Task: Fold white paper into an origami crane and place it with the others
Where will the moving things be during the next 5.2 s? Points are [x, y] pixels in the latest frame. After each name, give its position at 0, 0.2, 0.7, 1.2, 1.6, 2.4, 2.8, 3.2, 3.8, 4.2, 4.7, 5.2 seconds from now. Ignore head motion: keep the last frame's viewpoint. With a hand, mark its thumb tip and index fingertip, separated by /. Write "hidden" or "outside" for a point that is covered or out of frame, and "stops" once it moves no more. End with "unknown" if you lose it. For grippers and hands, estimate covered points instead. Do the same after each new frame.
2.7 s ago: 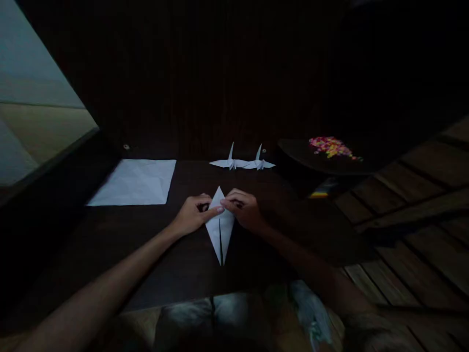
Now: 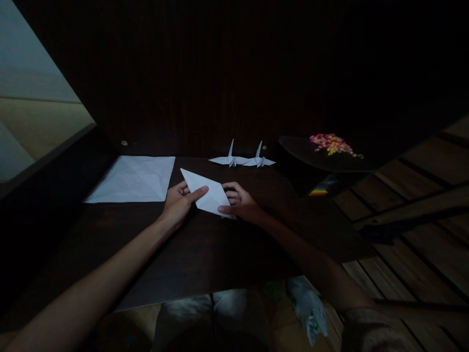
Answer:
folded white origami paper: [207, 195] [204, 186] [215, 182] [213, 208] [214, 210] [220, 217] [220, 227] [220, 229] [220, 229] [218, 228] [213, 216] [230, 208]
left hand: [209, 189]/[203, 183] [198, 180]/[193, 180] [202, 188]/[197, 171] [219, 207]/[217, 183] [221, 206]/[220, 190] [223, 209]/[222, 195] [223, 204]/[223, 201] [223, 206]/[223, 205] [224, 206]/[224, 206] [223, 204]/[223, 203] [212, 191]/[206, 189] [211, 199]/[209, 187]
right hand: [219, 209]/[223, 189] [222, 204]/[225, 190] [242, 180]/[247, 174] [234, 187]/[238, 177] [229, 191]/[232, 183] [227, 192]/[228, 192] [223, 197]/[224, 200] [222, 200]/[223, 202] [221, 201]/[223, 204] [221, 200]/[223, 202] [219, 205]/[221, 199] [229, 196]/[223, 196]

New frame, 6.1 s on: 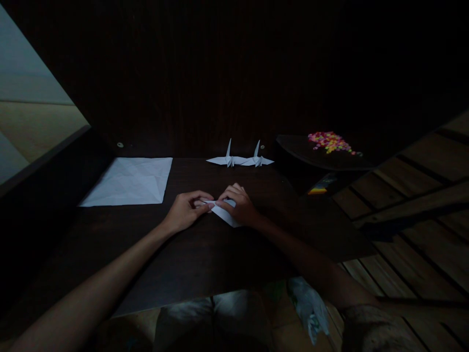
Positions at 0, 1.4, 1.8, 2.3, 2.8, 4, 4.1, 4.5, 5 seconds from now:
left hand: [215, 207]/[214, 201] [210, 210]/[214, 212] [209, 210]/[213, 210] [211, 210]/[214, 211] [212, 208]/[213, 209] [206, 210]/[208, 214] [206, 209]/[209, 213] stops
right hand: [216, 202]/[220, 204] [216, 211]/[217, 210] [216, 213]/[215, 211] [215, 211]/[215, 211] [214, 210]/[215, 211] [218, 214]/[217, 214] [218, 215]/[217, 214] [217, 215]/[216, 214] [219, 214]/[220, 210]

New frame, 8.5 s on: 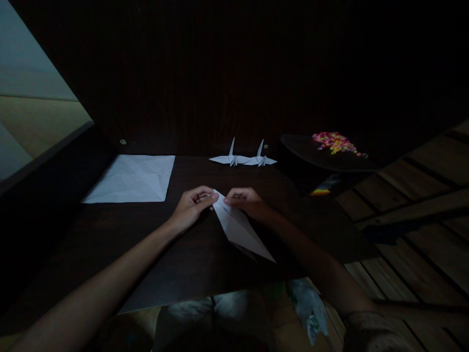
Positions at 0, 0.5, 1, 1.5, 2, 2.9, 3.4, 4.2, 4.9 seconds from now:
folded white origami paper: [237, 226] [234, 237] [232, 243] [230, 243] [230, 240] stops
left hand: [220, 198]/[218, 198] [220, 202]/[220, 204] [221, 202]/[218, 207] [222, 205]/[218, 206] [220, 202]/[216, 204] [221, 203]/[215, 205] [220, 204]/[215, 206] [223, 208]/[218, 213] [223, 209]/[219, 212]
right hand: [224, 202]/[227, 206] [224, 207]/[228, 212] [221, 212]/[227, 214] [221, 211]/[227, 214] [223, 217]/[231, 219] stops

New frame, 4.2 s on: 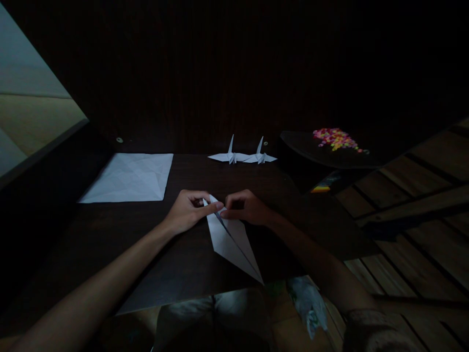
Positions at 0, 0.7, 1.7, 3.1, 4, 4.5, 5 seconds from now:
left hand: [223, 207]/[217, 212] [222, 208]/[219, 211] [222, 209]/[218, 210] [216, 198]/[213, 199] [222, 208]/[220, 212] stops

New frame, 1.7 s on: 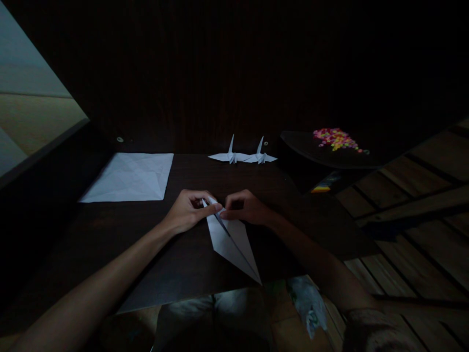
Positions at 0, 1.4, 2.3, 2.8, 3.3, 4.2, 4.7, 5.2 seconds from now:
folded white origami paper: [229, 238] [229, 237] [229, 238] [229, 237] [229, 237] [231, 239] [236, 231] [242, 229]
left hand: [222, 209]/[218, 210] [216, 198]/[213, 199] [222, 208]/[220, 212] [222, 208]/[220, 211] [222, 208]/[220, 210] [217, 198]/[216, 210] [217, 202]/[217, 208] [216, 218]/[216, 223]

